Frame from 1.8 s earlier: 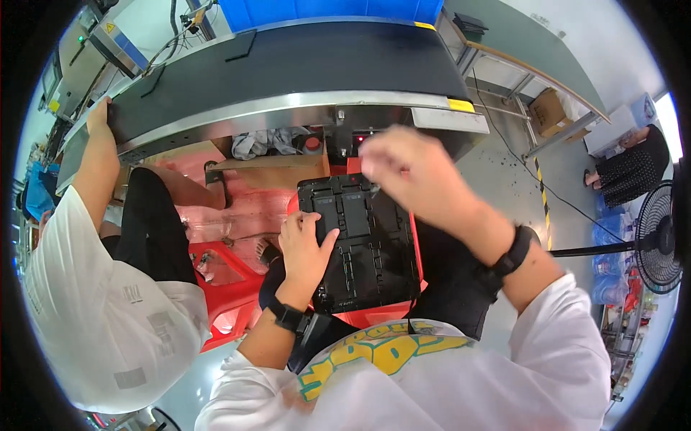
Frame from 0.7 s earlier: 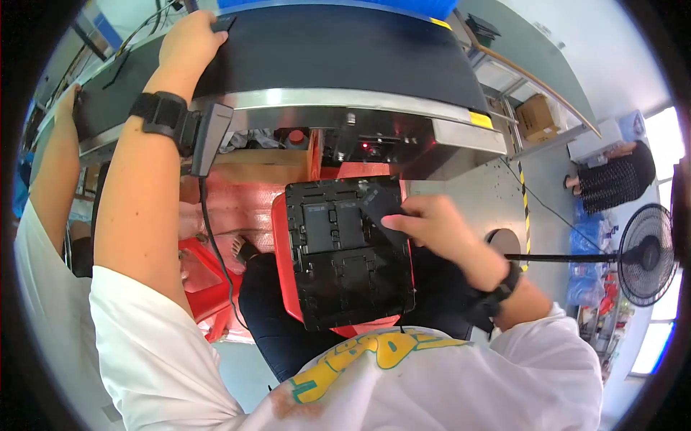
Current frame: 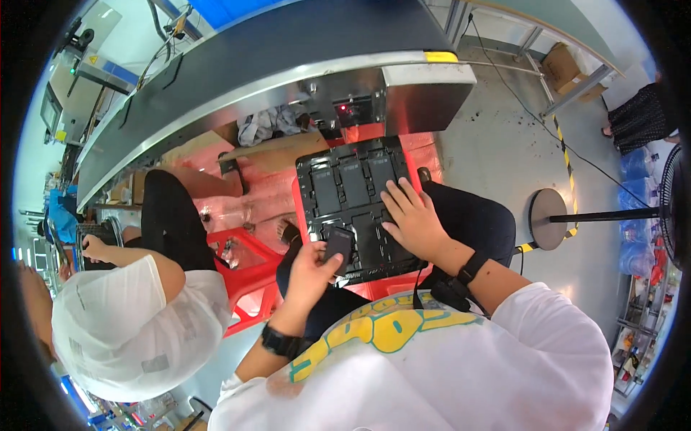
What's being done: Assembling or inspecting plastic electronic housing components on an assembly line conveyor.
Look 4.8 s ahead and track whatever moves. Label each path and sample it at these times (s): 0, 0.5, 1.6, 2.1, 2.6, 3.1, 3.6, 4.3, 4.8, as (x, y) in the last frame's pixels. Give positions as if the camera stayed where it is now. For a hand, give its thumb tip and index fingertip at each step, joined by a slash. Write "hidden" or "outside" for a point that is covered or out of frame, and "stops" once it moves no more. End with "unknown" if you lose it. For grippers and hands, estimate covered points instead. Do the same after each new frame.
flat black battery: (173, 73) (173, 73) (318, 9) (356, 137) (392, 239) (390, 234) (396, 236) hidden hidden
flat black battery: (125, 111) (125, 111) (125, 111) (219, 51) (292, 26) (356, 239) (367, 247) hidden hidden
black plastic tray: hidden (145, 139) (145, 139) (145, 139) (145, 139) (145, 139) (145, 139) (322, 160) (359, 207)
left hand: (336, 252)/(326, 246) (335, 255)/(310, 242) (348, 257)/(333, 233) (242, 24)/(227, 22) (291, 28)/(277, 36) (355, 245)/(355, 255) (371, 264)/(368, 227) (259, 216)/(271, 201) (307, 222)/(305, 220)
right hand: (388, 224)/(386, 194) (389, 226)/(386, 195) (300, 3)/outside (366, 152)/(397, 155) (394, 244)/(411, 243) (395, 242)/(408, 238) (376, 141)/(381, 111) (344, 299)/(324, 284) (397, 234)/(420, 212)

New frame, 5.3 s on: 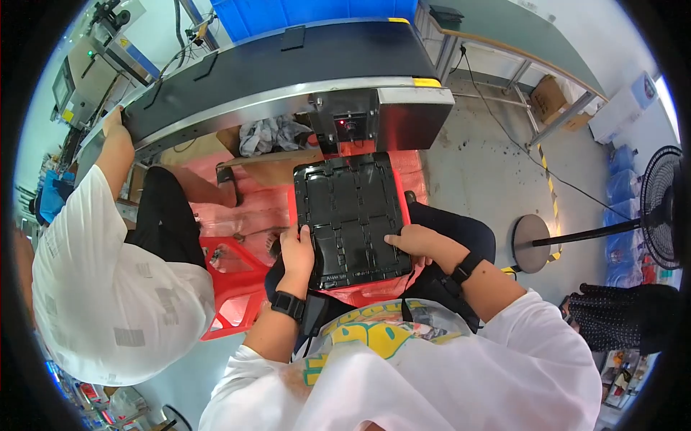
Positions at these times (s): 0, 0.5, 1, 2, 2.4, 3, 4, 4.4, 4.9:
flat black battery: (293, 39) (353, 34) (344, 54) (347, 193) stops
flat black battery: (205, 67) (205, 67) (279, 40) (319, 197) stops
flat black battery: (152, 94) (152, 94) (152, 94) (152, 94) (323, 29) (316, 87) (372, 190) stops
flat black battery: hidden (132, 94) (132, 94) (132, 94) (132, 94) (273, 43) (326, 249) stops
flat black battery: hidden hidden hidden (151, 82) (151, 82) (151, 82) (151, 82) (151, 82) (356, 36)
left hand: (304, 227)/(300, 225) (237, 58)/(225, 48) (281, 49)/(271, 49) (328, 216)/(311, 226) (332, 222)/(328, 200) (283, 39)/(270, 37) (321, 257)/(319, 269) (329, 260)/(309, 268) (323, 231)/(299, 232)
right hand: (385, 239)/(409, 252) (342, 24)/(365, 29) (335, 78)/(356, 77) (372, 200)/(386, 206) (324, 18)/(348, 18) (343, 122)/(369, 114) (382, 206)/(392, 206) (377, 154)/(384, 159) (343, 29)/(358, 25)

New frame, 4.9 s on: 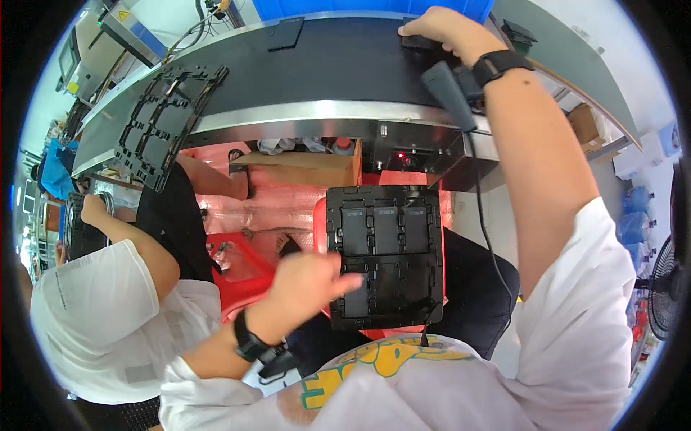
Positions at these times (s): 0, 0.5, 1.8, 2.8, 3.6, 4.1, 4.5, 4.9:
flat black battery: (418, 40) (426, 255) (412, 285) hidden hidden hidden hidden hidden
flat black battery: (285, 33) hidden (380, 281) hidden hidden hidden hidden hidden
black plastic tray: (167, 121) (167, 121) (167, 121) (367, 264) (378, 252) (352, 237) (355, 241) (370, 249)
left hand: (356, 275)/(327, 271) (357, 26)/(334, 25) (387, 301)/(397, 267) (304, 282)/(306, 277) (324, 269)/(318, 256) (316, 268)/(305, 256) (317, 273)/(302, 261) (333, 296)/(320, 279)
right hand: (401, 27)/(416, 25) (423, 271)/(441, 275) (420, 328)/(427, 322) (393, 306)/(388, 282) (432, 288)/(427, 262) (477, 389)/(466, 395) (453, 373)/(452, 377) (473, 393)/(475, 390)

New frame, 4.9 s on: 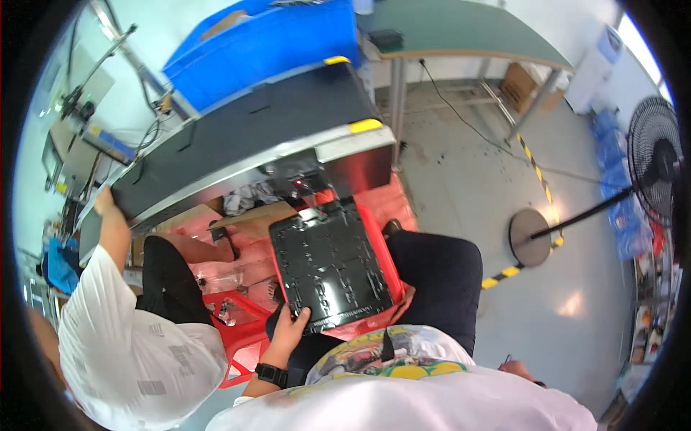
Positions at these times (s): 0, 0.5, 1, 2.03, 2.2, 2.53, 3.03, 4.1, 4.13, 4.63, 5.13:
flat black battery: (257, 101) (257, 101) (268, 83) (315, 240) stops
flat black battery: (186, 136) (186, 136) (250, 101) (293, 249) stops
flat black battery: (137, 171) (137, 171) (137, 171) (137, 171) (137, 171) (137, 171) (320, 71) (338, 226) (342, 227) (343, 232) (343, 232)
flat black battery: hidden (120, 177) (120, 177) (120, 177) (120, 177) (120, 177) (120, 177) (263, 117) (263, 132) (304, 300) (294, 289)
flat black battery: hidden hidden hidden (117, 197) (117, 197) (117, 197) (117, 197) (117, 197) (117, 197) (117, 197) (305, 77)
left hand: (306, 311)/(296, 301) (227, 145)/(221, 144) (262, 105)/(249, 104) (308, 257)/(278, 247) (312, 255)/(285, 236) (340, 270)/(333, 240) (281, 179)/(271, 150) (300, 127)/(276, 98) (302, 149)/(276, 114) (329, 327)/(314, 292) (326, 309)/(310, 283)
right hand: (496, 376)/(498, 372) (352, 58)/(365, 68) (301, 77)/(323, 75) (446, 247)/(449, 245) (505, 290)/(507, 291) (484, 235)/(485, 235) (353, 67)/(367, 64) (347, 234)/(343, 225) (352, 235)/(347, 227) (309, 178)/(313, 180) (305, 82)/(323, 76)

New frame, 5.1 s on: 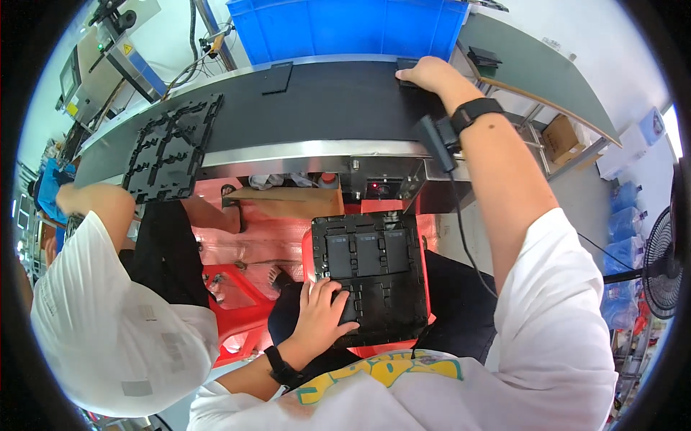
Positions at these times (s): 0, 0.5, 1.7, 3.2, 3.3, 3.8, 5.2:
flat black battery: (408, 72) (401, 259) (401, 306) hidden hidden hidden hidden
flat black battery: (278, 79) (322, 65) (368, 305) hidden hidden hidden hidden
black plastic tray: (173, 149) (173, 149) (173, 149) (366, 276) (366, 276) (369, 275) (371, 297)
flat black battery: hidden hidden (266, 90) (266, 90) (266, 90) (266, 90) (474, 74)
flat black battery: hidden hidden hidden (176, 113) (176, 113) (176, 113) (366, 73)
left hand: (356, 325)/(346, 295) (324, 76)/(325, 52) (375, 324)/(372, 292) (324, 270)/(311, 252) (324, 271)/(312, 254) (329, 272)/(313, 255) (374, 85)/(369, 60)
right hand: (400, 76)/(415, 76) (402, 273)/(429, 277) (412, 327)/(420, 317) (398, 309)/(386, 273) (397, 306)/(385, 270) (400, 295)/(392, 267) (475, 72)/(484, 84)

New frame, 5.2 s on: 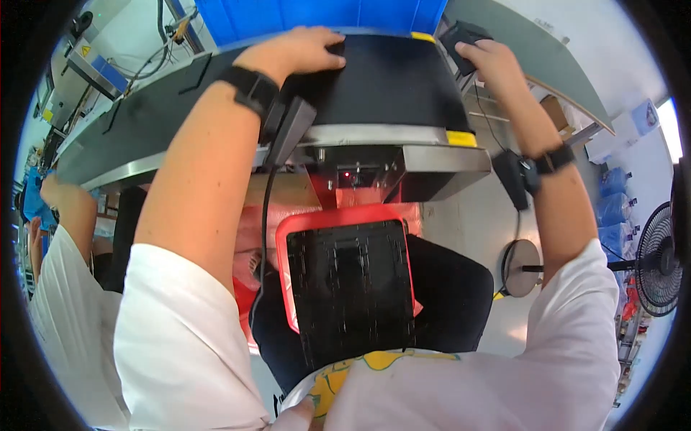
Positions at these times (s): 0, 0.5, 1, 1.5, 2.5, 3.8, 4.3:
flat black battery: (459, 48) (345, 272) stops
flat black battery: (334, 50) (362, 59) (313, 278) stops
flat black battery: (194, 73) (194, 73) (194, 73) (194, 73) (381, 262) (376, 268) (380, 270)
flat black battery: (111, 116) (111, 116) (111, 116) (111, 116) (297, 58) (328, 333) (328, 330)
left hand: (341, 62)/(337, 35) (386, 88)/(355, 53) (323, 303)/(315, 259) (320, 292)/(317, 263) (302, 69)/(300, 45) (335, 351)/(331, 321) (335, 353)/(331, 324)
right hand: (459, 46)/(469, 60) (354, 298)/(361, 293) (353, 293)/(344, 266) (360, 99)/(359, 93) (387, 277)/(392, 271) (373, 263)/(366, 249) (388, 276)/(384, 268)

